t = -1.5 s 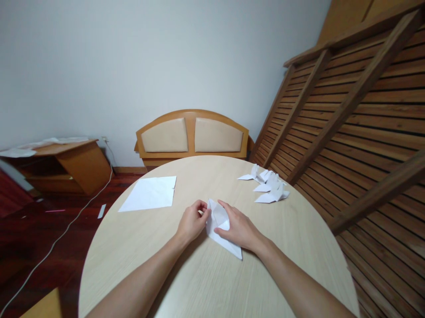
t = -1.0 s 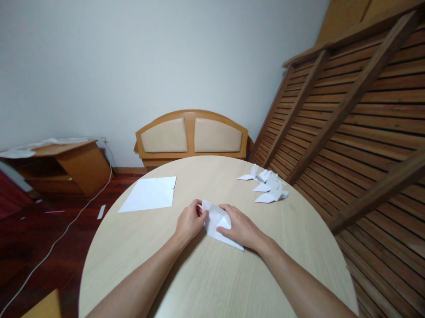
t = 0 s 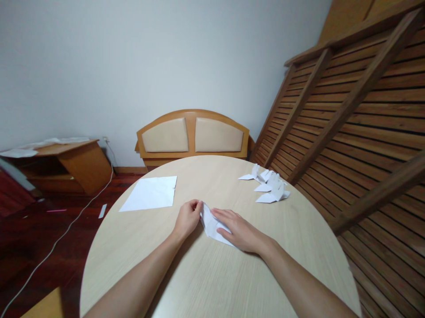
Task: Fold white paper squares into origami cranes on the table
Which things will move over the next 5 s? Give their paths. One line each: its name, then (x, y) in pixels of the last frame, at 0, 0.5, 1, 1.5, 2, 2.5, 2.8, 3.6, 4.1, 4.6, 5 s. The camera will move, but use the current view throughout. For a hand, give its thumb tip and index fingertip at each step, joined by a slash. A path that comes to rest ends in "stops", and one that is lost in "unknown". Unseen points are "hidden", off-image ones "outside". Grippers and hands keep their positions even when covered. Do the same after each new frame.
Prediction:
partly folded white origami paper: (216, 226) (213, 226) (218, 221) (217, 218) (215, 213) (221, 214) (220, 214) (219, 214) (217, 209) stops
left hand: (203, 201)/(205, 209) (204, 206)/(203, 206) (217, 222)/(223, 209) (216, 226)/(219, 209) (205, 214)/(202, 199) (215, 226)/(219, 211) (216, 223)/(219, 216) (210, 218)/(215, 215) (212, 223)/(220, 219) (206, 224)/(213, 214) (213, 227)/(213, 212)
right hand: (218, 230)/(209, 211) (217, 236)/(208, 217) (222, 223)/(213, 215) (213, 225)/(214, 208) (215, 229)/(217, 208) (218, 228)/(226, 207) (221, 224)/(224, 206) (226, 215)/(224, 218) (214, 234)/(211, 210) (215, 235)/(217, 209) (215, 231)/(219, 207)

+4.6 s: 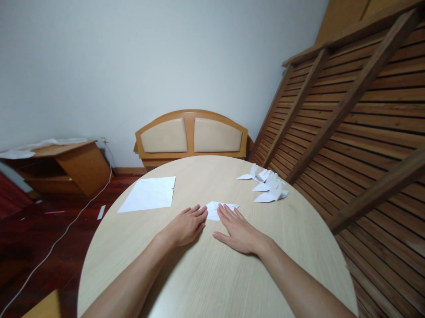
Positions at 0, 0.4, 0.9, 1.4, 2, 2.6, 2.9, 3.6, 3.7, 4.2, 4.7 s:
left hand: (204, 224)/(211, 214) (212, 227)/(211, 212) (215, 227)/(220, 212) (217, 234)/(226, 221) (218, 232)/(222, 217) (217, 228)/(222, 212) (216, 229)/(215, 213) (215, 227)/(218, 211) stops
right hand: (213, 235)/(216, 209) (213, 231)/(218, 207) (215, 232)/(215, 210) (225, 213)/(221, 204) (223, 217)/(215, 208) (217, 226)/(216, 208) (216, 226)/(220, 207) (224, 223)/(215, 209) (227, 222)/(217, 209) (229, 220)/(217, 211) (226, 215)/(217, 211)

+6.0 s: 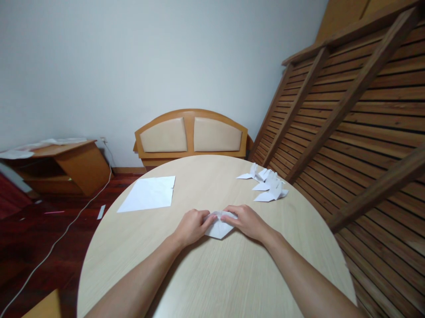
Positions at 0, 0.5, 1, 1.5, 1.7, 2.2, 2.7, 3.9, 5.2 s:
partly folded white origami paper: (219, 224) (220, 220) (223, 218) (217, 215) (217, 214) (216, 211) (215, 208) (222, 212) (218, 213)
left hand: (216, 215)/(207, 228) (209, 213)/(210, 205) (217, 230)/(226, 216) (214, 226)/(220, 210) (214, 225)/(217, 211) (211, 216)/(214, 212) (208, 215)/(211, 212) (220, 232)/(224, 219) (218, 228)/(221, 212)
right hand: (222, 217)/(222, 219) (225, 209)/(229, 219) (227, 209)/(224, 206) (221, 225)/(214, 207) (221, 222)/(214, 206) (223, 214)/(220, 216) (213, 233)/(208, 211) (228, 210)/(224, 202) (219, 224)/(214, 208)

